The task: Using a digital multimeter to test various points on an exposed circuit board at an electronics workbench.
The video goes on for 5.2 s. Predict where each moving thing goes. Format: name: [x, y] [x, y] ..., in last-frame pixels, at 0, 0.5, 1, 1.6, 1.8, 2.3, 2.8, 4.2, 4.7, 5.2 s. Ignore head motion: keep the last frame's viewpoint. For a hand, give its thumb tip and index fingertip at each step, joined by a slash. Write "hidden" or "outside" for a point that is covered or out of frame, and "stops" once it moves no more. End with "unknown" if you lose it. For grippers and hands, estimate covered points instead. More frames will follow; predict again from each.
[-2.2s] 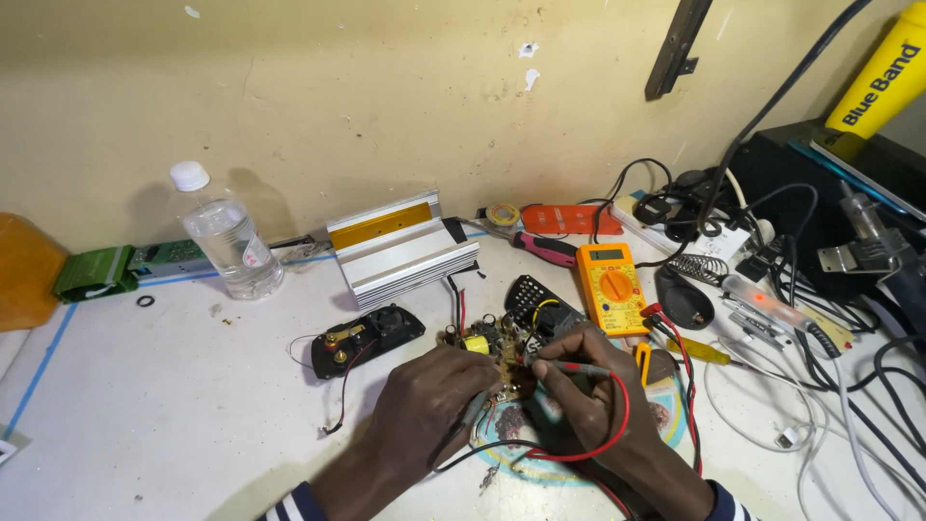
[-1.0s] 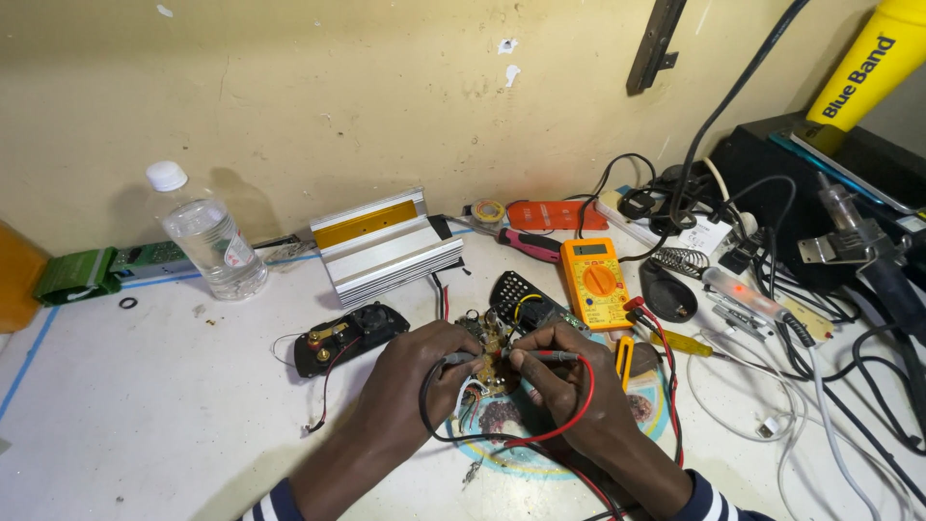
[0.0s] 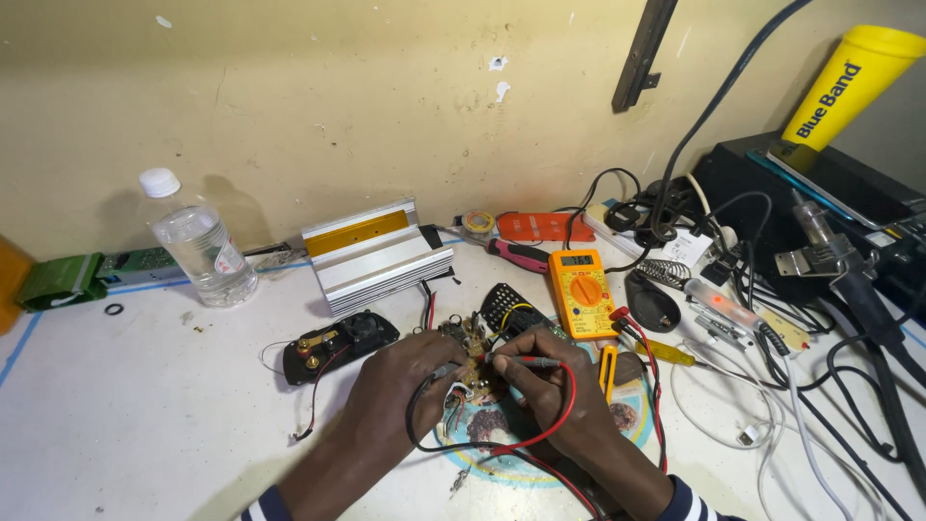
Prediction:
grey multimeter probe with black lead: [444, 370] [445, 371] [446, 372] [447, 372] [447, 372] [448, 371] [362, 354] [382, 370] [400, 386] [388, 378]
grey multimeter probe with red lead: [534, 360] [528, 369] [529, 369] [530, 368] [530, 369] [532, 369] [542, 358] [495, 390] [509, 387] [513, 386]
circuit board with yellow transformer: [472, 357] [472, 357] [472, 357] [472, 357] [472, 357] [472, 357] [472, 357] [443, 359] stops
left hand: [458, 371]/[468, 368] [459, 369]/[468, 367] [453, 374]/[468, 368] [452, 377]/[468, 367] [454, 377]/[467, 366] [454, 373]/[469, 367] [408, 350]/[404, 354] [422, 374]/[419, 381] stops
right hand: [498, 359]/[497, 364] [496, 364]/[497, 367] [494, 367]/[493, 367] [495, 365]/[495, 366] [495, 365]/[495, 368] [494, 366]/[495, 370] [513, 352]/[506, 350] [472, 393]/[450, 372] [475, 385]/[460, 371] [482, 386]/[474, 377]

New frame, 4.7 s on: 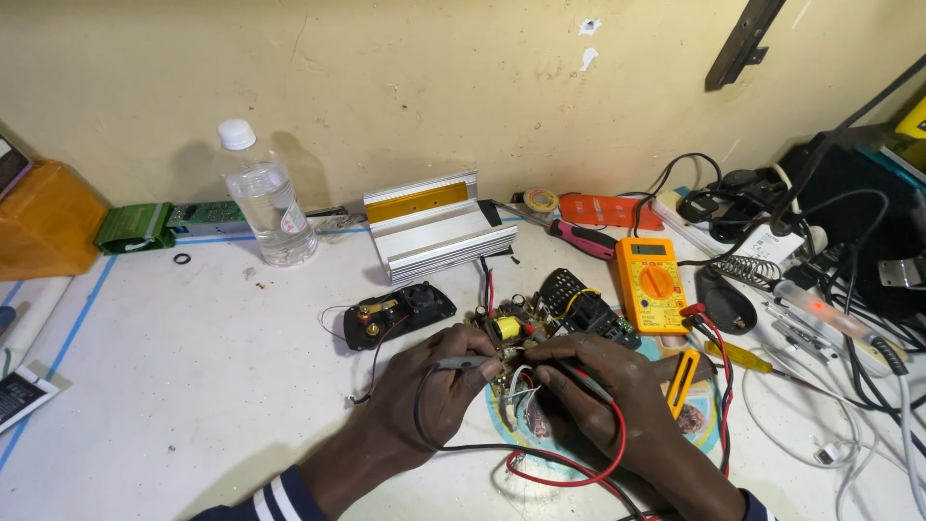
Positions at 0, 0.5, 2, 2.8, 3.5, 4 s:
grey multimeter probe with black lead: [463, 362] [450, 353] [446, 341] [443, 339] [447, 346] [449, 344]
left hand: [491, 361]/[489, 358] [489, 355]/[482, 358] [482, 346]/[477, 353] stops

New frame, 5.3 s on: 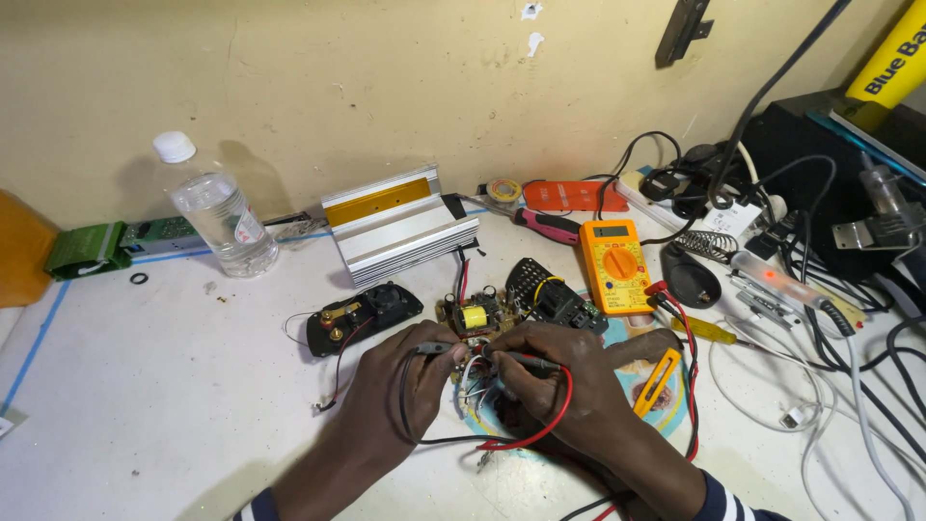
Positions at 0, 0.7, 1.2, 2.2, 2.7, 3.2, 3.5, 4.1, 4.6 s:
grey multimeter probe with black lead: [434, 347] [433, 343] [431, 344] [433, 342] [433, 343] [432, 343] [433, 343] [444, 318] [438, 315]
grey multimeter probe with red lead: [530, 360] [535, 358] [535, 362] [528, 372] [528, 370] [526, 369] [527, 367] [525, 348] [524, 339]
circuit board with yellow transformer: [477, 334] [477, 332] [474, 334] [474, 334] [474, 334] [474, 334] [473, 331] [481, 312] [478, 307]
left hand: [457, 349]/[462, 356] [458, 345]/[461, 358] [454, 343]/[457, 356] [454, 345]/[457, 353] [455, 345]/[458, 353] [451, 345]/[456, 356] [450, 345]/[458, 352] [459, 322]/[465, 329] [455, 317]/[461, 327]
right hand: [498, 356]/[490, 356] [496, 353]/[487, 357] [499, 356]/[490, 358] [493, 367]/[486, 360] [493, 365]/[486, 359] [491, 367]/[487, 359] [492, 362]/[488, 355] [496, 342]/[493, 336] [491, 338]/[486, 324]

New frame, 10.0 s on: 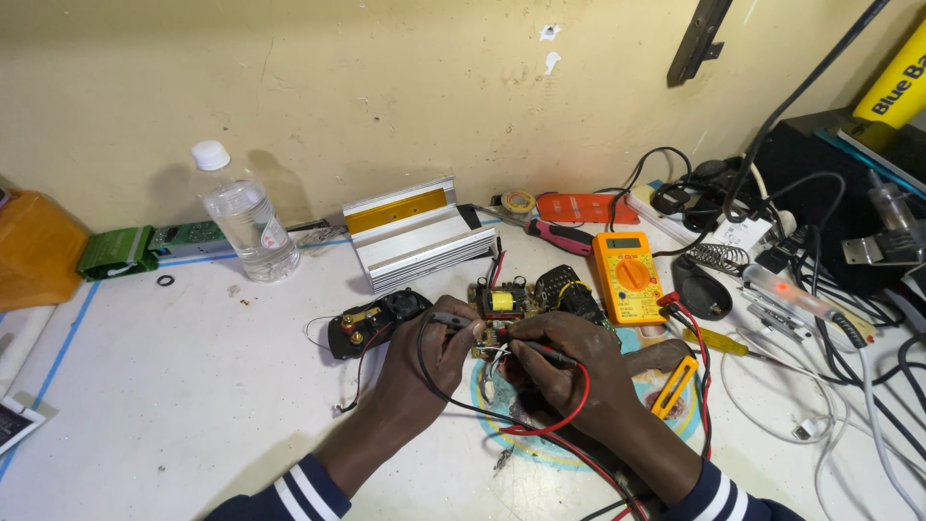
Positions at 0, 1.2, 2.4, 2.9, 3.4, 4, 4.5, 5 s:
grey multimeter probe with red lead: [547, 352] [550, 346] [548, 370] [553, 358] [548, 357] [548, 352] [556, 353] [564, 357]
left hand: [477, 322]/[476, 331] [480, 322]/[478, 338] [481, 325]/[483, 321] [479, 321]/[481, 320] [483, 321]/[484, 323] [485, 315]/[484, 322] [482, 312]/[488, 319] [488, 320]/[494, 327]
right hand: [516, 346]/[513, 338] [516, 343]/[514, 337] [512, 352]/[511, 337] [517, 348]/[515, 334] [515, 351]/[522, 341] [516, 342]/[523, 329] [519, 339]/[526, 324] [527, 344]/[535, 330]

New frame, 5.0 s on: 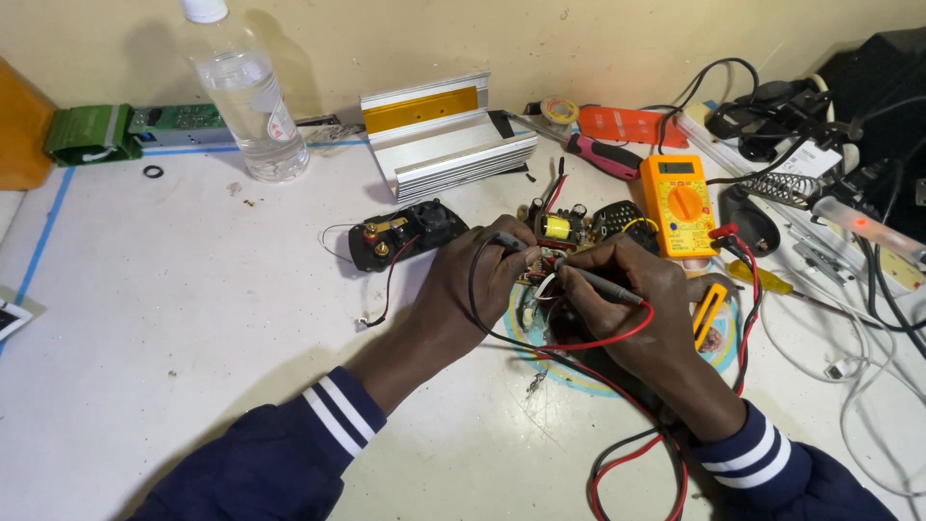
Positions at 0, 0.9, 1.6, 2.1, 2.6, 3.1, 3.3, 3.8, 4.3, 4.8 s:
grey multimeter probe with black lead: [509, 240] [509, 239] [514, 245] [519, 246] [521, 250] [540, 258] [529, 280] [549, 277] [558, 272] [551, 279]
grey multimeter probe with red lead: [606, 287] [608, 286] [614, 287] [613, 290] [618, 294] [641, 314] [647, 316] [669, 333] [662, 335] [649, 340]
circuit board with yellow transformer: [553, 243] [610, 272] stops
left hand: [533, 241]/[536, 250] [530, 237]/[537, 246] [534, 242]/[543, 247] [538, 244]/[549, 250] [545, 247]/[553, 256] [565, 260]/[570, 266] [564, 280]/[570, 287] [580, 278]/[593, 277] [583, 269]/[586, 272] [573, 281]/[575, 290]
right hand: [567, 270]/[575, 256] [567, 269]/[571, 261] [575, 277]/[576, 268] [576, 275]/[573, 266] [579, 279]/[585, 274] [602, 296]/[609, 291] [606, 310]/[621, 309] [627, 313]/[632, 309] [617, 313]/[624, 306] [608, 314]/[617, 323]

